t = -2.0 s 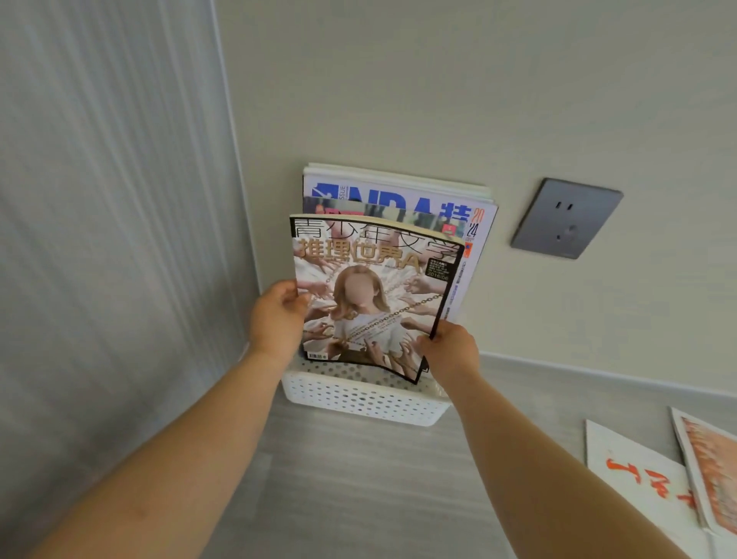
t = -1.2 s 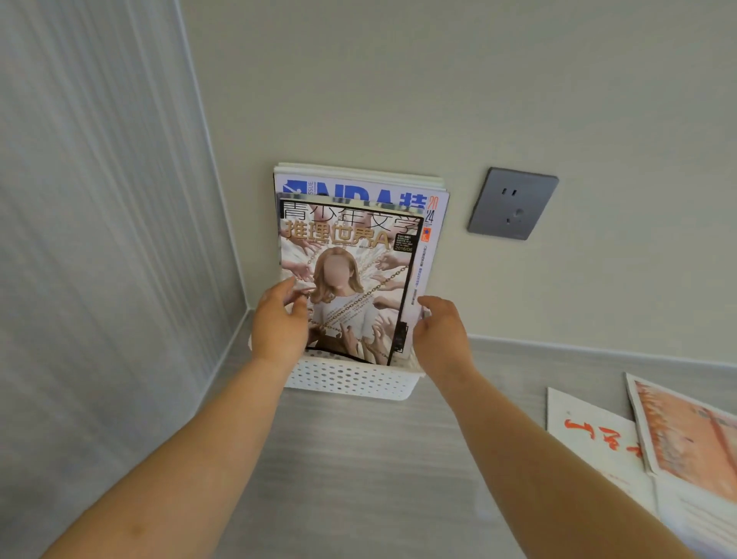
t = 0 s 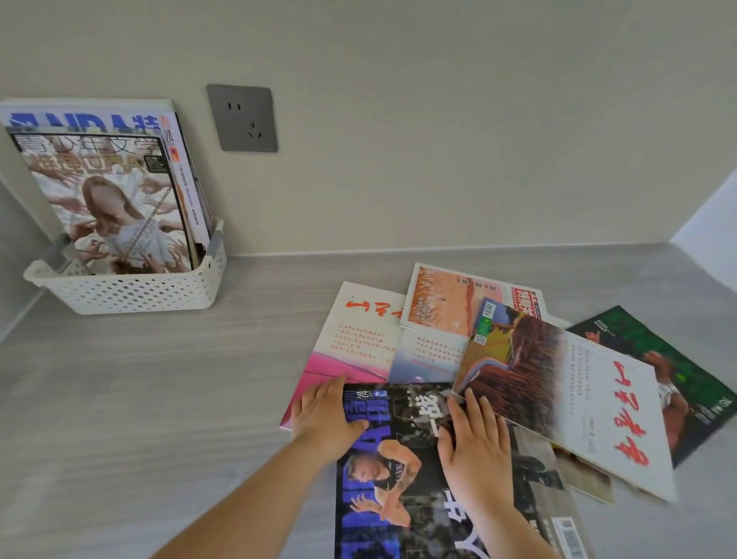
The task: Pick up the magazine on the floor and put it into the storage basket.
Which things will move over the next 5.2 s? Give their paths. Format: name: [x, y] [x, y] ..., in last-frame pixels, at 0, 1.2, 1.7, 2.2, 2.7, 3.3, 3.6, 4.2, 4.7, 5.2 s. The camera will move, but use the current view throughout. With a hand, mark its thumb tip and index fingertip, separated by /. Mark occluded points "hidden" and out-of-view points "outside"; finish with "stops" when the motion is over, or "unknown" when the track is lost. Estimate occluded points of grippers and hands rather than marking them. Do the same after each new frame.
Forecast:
black NBA magazine with blue title: [443, 484] [292, 381] [173, 261] [83, 140] [140, 214] [152, 214] [141, 210] [132, 204] stops
left hand: [367, 413]/[342, 365] [221, 360]/[209, 359] [92, 284]/[95, 275] outside [34, 190]/[40, 186] [57, 196]/[47, 173] [50, 202]/[5, 178] [255, 344]/[268, 333] [384, 350]/[381, 332] [486, 341]/[469, 339]
right hand: [442, 441]/[444, 439] [321, 316]/[321, 329] [224, 231]/[211, 235] [126, 147]/[130, 143] [166, 204]/[167, 205] [169, 214]/[184, 193] [174, 221]/[207, 194] [405, 342]/[425, 322] [463, 377]/[465, 407] [518, 398]/[511, 428]

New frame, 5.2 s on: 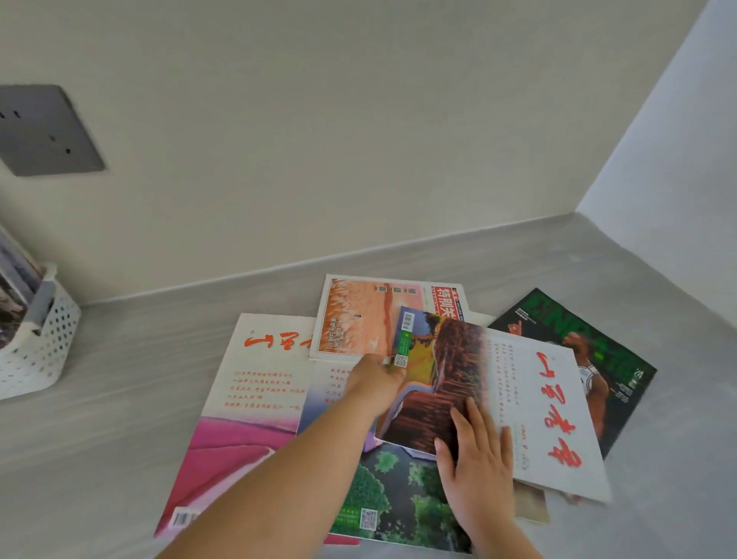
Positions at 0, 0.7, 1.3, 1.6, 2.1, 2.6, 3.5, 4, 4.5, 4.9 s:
white magazine with brown canyon cover: [489, 398] [422, 339] [223, 310] [56, 280] outside outside outside stops
left hand: [403, 364]/[387, 361] [318, 356]/[332, 340] [25, 427]/[5, 384] outside outside outside outside [171, 504]/[196, 478] [326, 355]/[319, 342] [348, 327]/[330, 333]
right hand: [443, 426]/[444, 451] [417, 408]/[422, 462] [219, 365]/[218, 334] [27, 316]/outside outside outside [134, 310]/[132, 274] [391, 401]/[409, 369] [403, 421]/[419, 398] [408, 406]/[411, 417]

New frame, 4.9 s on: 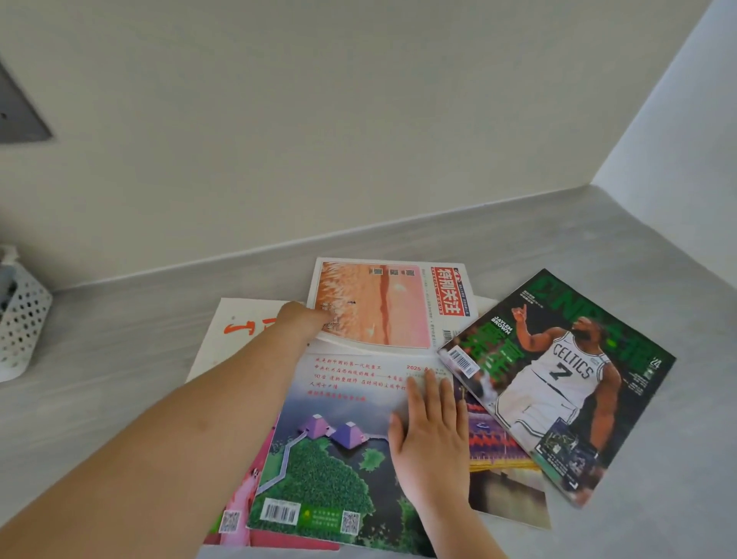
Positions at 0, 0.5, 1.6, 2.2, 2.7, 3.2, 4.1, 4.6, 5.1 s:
small magazine with orange field cover: [391, 304] [341, 317] [115, 232] outside outside outside outside stops
white magazine with green landscape cover: [351, 415] [351, 415] [351, 415] [351, 415] [351, 415] [351, 415] [351, 415] [362, 425] [274, 409]
left hand: [334, 312]/[317, 318] [264, 338]/[269, 335] outside outside outside outside [237, 476]/[247, 433] [281, 439]/[287, 416] [174, 443]/[195, 406]
right hand: [397, 399]/[403, 409] [393, 419]/[405, 415] outside outside outside outside [352, 437]/[382, 430] [370, 448]/[377, 476] [363, 402]/[385, 372]

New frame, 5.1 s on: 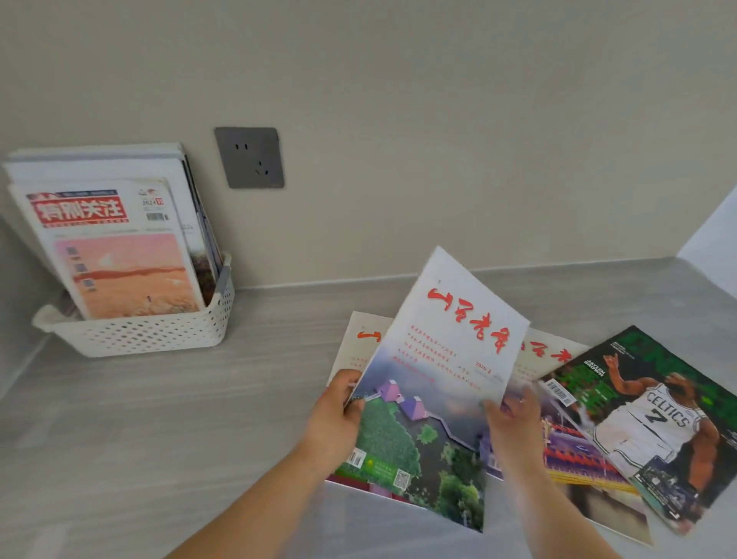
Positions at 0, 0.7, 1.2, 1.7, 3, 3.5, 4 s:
white magazine with green landscape cover: [432, 386] [159, 216] [114, 223] [122, 240] stops
white magazine with pink cover: [363, 352] [363, 352] [363, 352] [363, 352] [390, 404] [395, 392] [318, 297]
left hand: [355, 400]/[368, 377] [72, 275]/[79, 260] [46, 275]/[53, 268] [55, 277]/[60, 262] [330, 417]/[340, 416] [331, 417]/[339, 402] [216, 353]/[215, 331]
right hand: [485, 400]/[500, 382] [232, 259]/[219, 253] [178, 245]/[173, 239] [199, 264]/[195, 253] [419, 416]/[440, 385] [413, 410]/[443, 388] [357, 326]/[349, 312]

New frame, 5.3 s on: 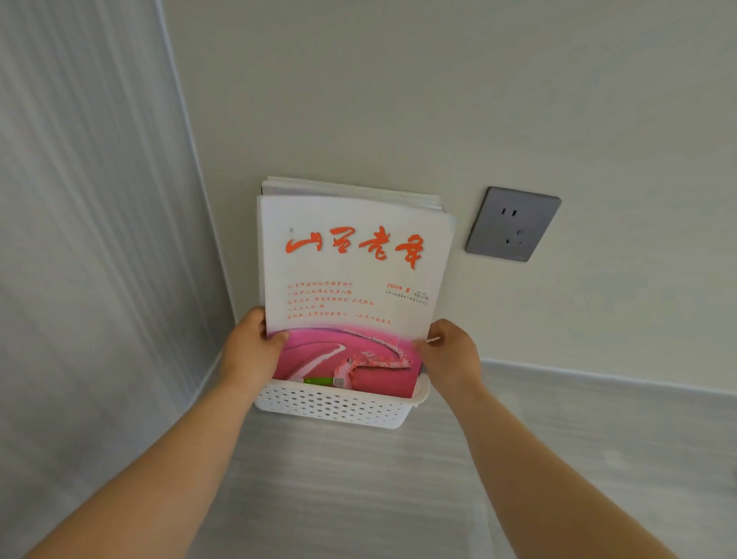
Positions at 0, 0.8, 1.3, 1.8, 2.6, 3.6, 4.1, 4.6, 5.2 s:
white magazine with pink cover: [349, 300] [307, 286] [307, 286] [307, 286] [307, 286] [307, 286] [307, 286] [307, 286] hidden
green NBA Celtics magazine: outside outside outside outside outside [486, 356] [352, 259] [344, 306] [344, 302]
left hand: [285, 328]/[277, 309] [437, 465]/[463, 478] outside outside outside [348, 436]/[372, 406] [250, 294]/[253, 278] [257, 328]/[259, 318] [311, 408]/[319, 394]
right hand: [421, 344]/[425, 345] [580, 456]/[565, 434] outside outside outside [587, 409]/[621, 404] [439, 289]/[442, 270] [416, 318]/[412, 309] [495, 392]/[481, 363]

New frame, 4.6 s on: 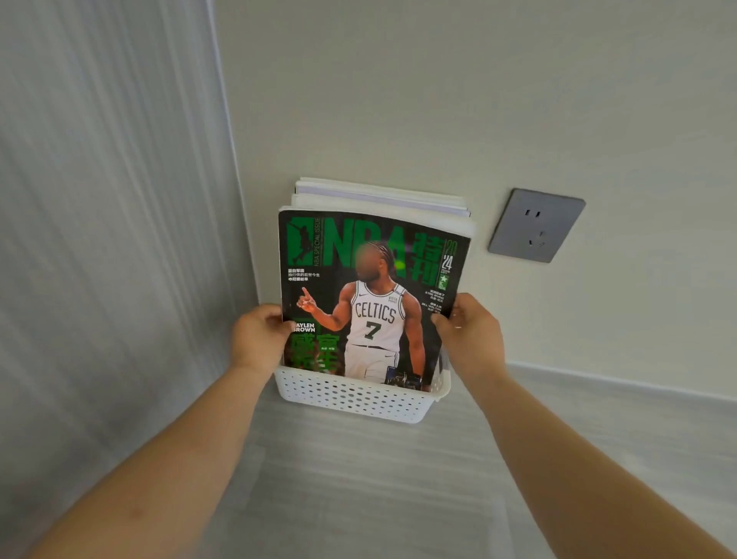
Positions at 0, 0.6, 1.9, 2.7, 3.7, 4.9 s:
white magazine with purple night-street cover: outside outside outside [713, 498] [364, 277] [368, 303]
left hand: [286, 321]/[287, 311] [337, 397]/[345, 384] outside outside [293, 325]/[292, 323] [298, 349]/[294, 351]
right hand: [439, 314]/[435, 306] [518, 388]/[503, 360] outside outside [428, 305]/[424, 297] [421, 365]/[426, 365]

